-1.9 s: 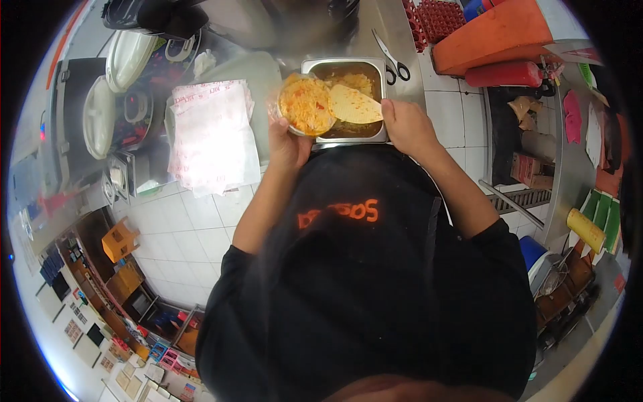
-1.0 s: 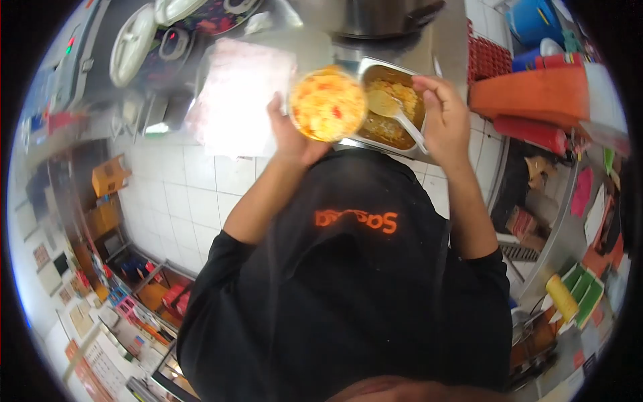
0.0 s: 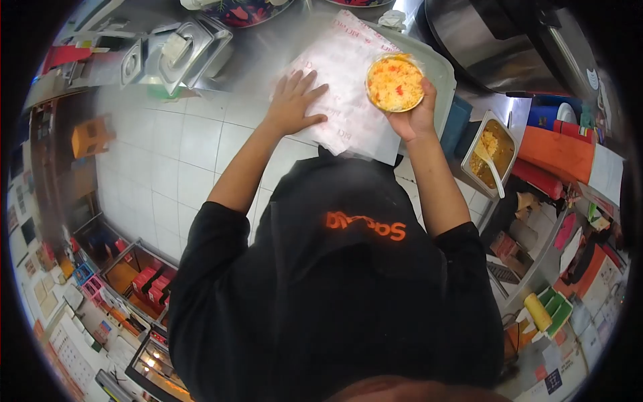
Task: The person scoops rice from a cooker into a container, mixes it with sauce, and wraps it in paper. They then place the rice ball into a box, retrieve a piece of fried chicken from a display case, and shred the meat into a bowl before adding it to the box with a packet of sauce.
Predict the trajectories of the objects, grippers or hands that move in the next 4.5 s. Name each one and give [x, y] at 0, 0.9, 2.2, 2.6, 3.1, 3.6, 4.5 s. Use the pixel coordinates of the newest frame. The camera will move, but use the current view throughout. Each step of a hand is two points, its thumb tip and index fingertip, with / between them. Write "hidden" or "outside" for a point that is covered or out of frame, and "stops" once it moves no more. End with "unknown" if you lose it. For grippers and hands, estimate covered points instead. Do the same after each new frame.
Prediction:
clear plastic rice mold cup: [395, 82] [425, 112] [350, 80] [423, 82] [458, 113] [486, 144] [486, 144]
white wrapping paper sheet: [348, 95] [348, 89] [348, 88] [354, 86] [354, 86] [355, 84] [349, 106]
left hand: [323, 118]/[326, 86] [317, 123]/[318, 119] [316, 137]/[314, 131] [277, 173]/[277, 162] [278, 135]/[278, 123] [316, 117]/[318, 113] [313, 101]/[317, 98]
right hand: [427, 78]/[396, 62] [454, 113]/[428, 91] [336, 95]/[345, 73] [424, 81]/[437, 71] [444, 131]/[468, 121] [396, 134]/[397, 130] [393, 116]/[395, 104]

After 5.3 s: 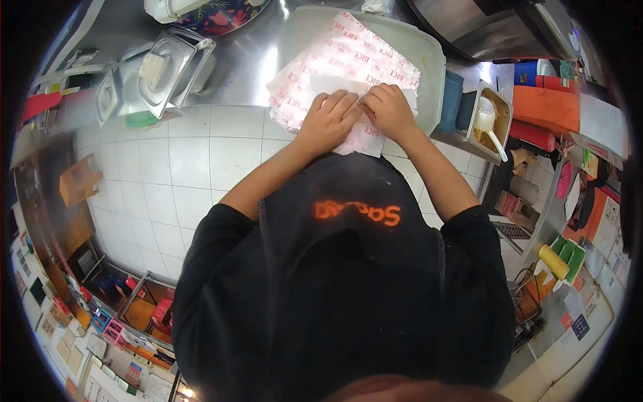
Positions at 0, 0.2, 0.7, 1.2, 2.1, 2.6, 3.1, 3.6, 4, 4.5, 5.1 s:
rice ball: [362, 97] [359, 101] [359, 100] [359, 98] [492, 265] [518, 370] [525, 257] [560, 272] [590, 273] [504, 243] [268, 241]
left hand: [348, 119]/[364, 102] [338, 101]/[346, 94] [332, 108]/[331, 104] [333, 104]/[334, 99] [357, 188]/[391, 122] [378, 205]/[423, 159] [398, 267]/[437, 203] [444, 213]/[478, 204] [312, 158]/[333, 145] [420, 211]/[414, 165] [250, 204]/[261, 164]
right hand: [364, 106]/[366, 103] [375, 111]/[376, 105] [384, 101]/[383, 97] [380, 103]/[378, 97] [380, 144]/[346, 107] [431, 234]/[426, 82] [494, 315]/[524, 96] [458, 223]/[506, 94] [509, 227]/[531, 140] [435, 218]/[450, 170] [482, 128]/[477, 124]

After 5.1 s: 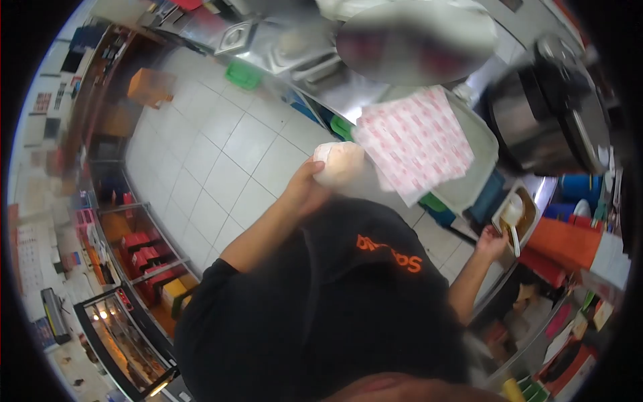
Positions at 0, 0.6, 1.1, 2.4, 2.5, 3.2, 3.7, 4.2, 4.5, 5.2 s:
clear plastic rice mold cup: [513, 209] [401, 93] [224, 36] [231, 26] [231, 26] hidden hidden hidden hidden hidden
white rice paddle: [514, 235] [442, 102] [243, 25] [266, 24] [266, 24] [266, 24] hidden hidden hidden hidden
steel pan of sauced rice: [516, 217] [404, 86] [223, 31] [249, 31] stops
rice ball: [339, 164] [196, 78] [169, 75] [195, 46] [195, 46] [151, 43] [182, 31] [194, 31] [205, 44] [141, 122]
square steel pan lid: [235, 37] [235, 37] [235, 37] [235, 37] [235, 37] [231, 28] [248, 29] stops
small translucent plastic bowl: hidden [263, 44] [263, 44] [263, 44] [263, 44] [263, 44] [268, 43] [253, 74] [402, 141] hidden
left hand: [320, 159]/[339, 145] [191, 80]/[203, 75] [167, 82]/[178, 78] [190, 47]/[199, 43] [190, 48]/[200, 44] [147, 54]/[161, 45] [174, 33]/[188, 27] [184, 33]/[201, 26] [195, 46]/[212, 43] [133, 125]/[138, 118]
right hand: [506, 229]/[504, 225] [421, 126]/[440, 116] [237, 35]/[240, 30] [239, 35]/[244, 32] [220, 35]/[224, 30] [218, 30]/[216, 25] [247, 49]/[250, 41] [248, 89]/[253, 85] [373, 142]/[378, 138] [136, 116]/[141, 99]

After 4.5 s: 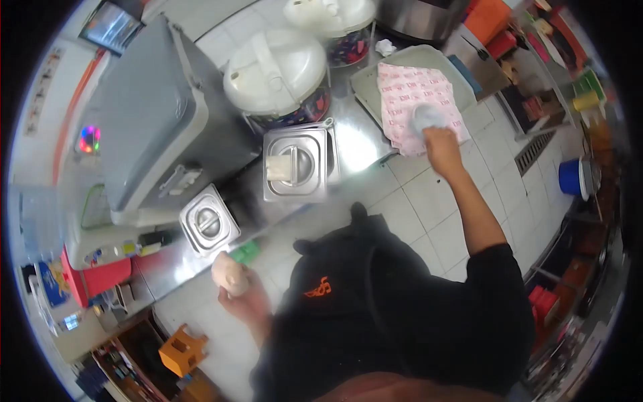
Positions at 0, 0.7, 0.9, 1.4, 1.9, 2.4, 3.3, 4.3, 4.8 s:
rice ball: [230, 273] [260, 382] outside outside outside outside outside outside outside
left hand: [219, 287]/[223, 265] [260, 391]/[250, 383] outside outside outside outside outside outside outside
right hand: [427, 142]/[423, 137] [258, 386]/[236, 374] outside outside outside outside outside outside outside

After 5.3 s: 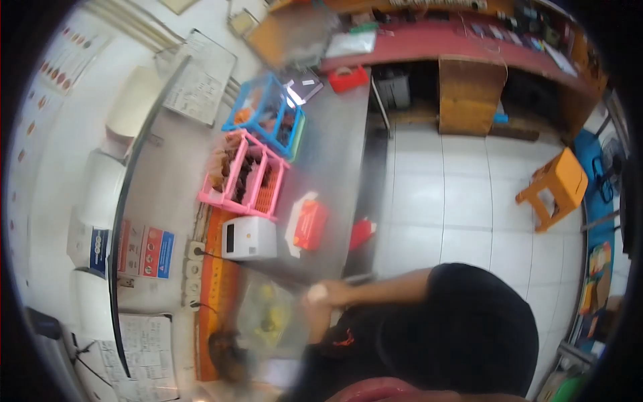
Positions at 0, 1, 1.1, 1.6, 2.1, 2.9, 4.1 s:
rice ball: [318, 294] [285, 212] [272, 210] [323, 239] [322, 235] [292, 282] hidden
left hand: [329, 300]/[306, 290] [315, 320]/[292, 313] [317, 323]/[297, 317] [318, 342]/[300, 338] [317, 350]/[307, 343] [362, 373]/[361, 368] outside
right hand: [316, 304]/[318, 288] [288, 209]/[294, 199] [275, 207]/[278, 201] [328, 235]/[325, 228] [327, 232]/[327, 220] [290, 305]/[279, 298] outside

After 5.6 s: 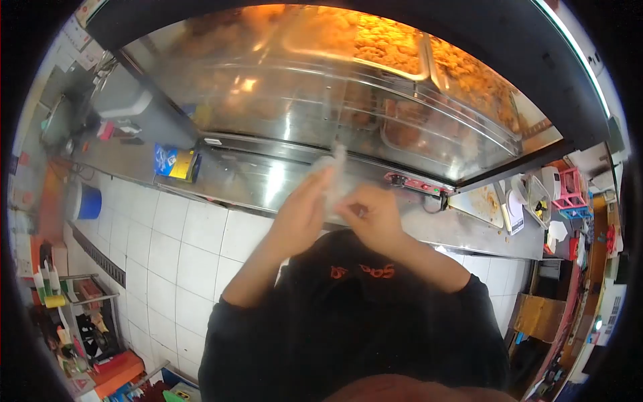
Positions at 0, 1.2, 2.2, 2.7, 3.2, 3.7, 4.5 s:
sliding glass display door: [246, 85] [246, 85] [350, 89] [422, 106] [430, 111] [438, 117] hidden
piece of fried chicken: hidden hidden hidden hidden [199, 88] [183, 113] [195, 140]
left hand: [324, 201]/[333, 177] [232, 182]/[263, 146] [220, 126]/[196, 122] [192, 89]/[188, 63] [192, 87]/[183, 76] [170, 138]/[180, 110] [159, 159]/[193, 112]
right hand: [337, 208]/[340, 206] [285, 212]/[284, 203] [316, 111]/[294, 72] [433, 135]/[437, 101] unknown

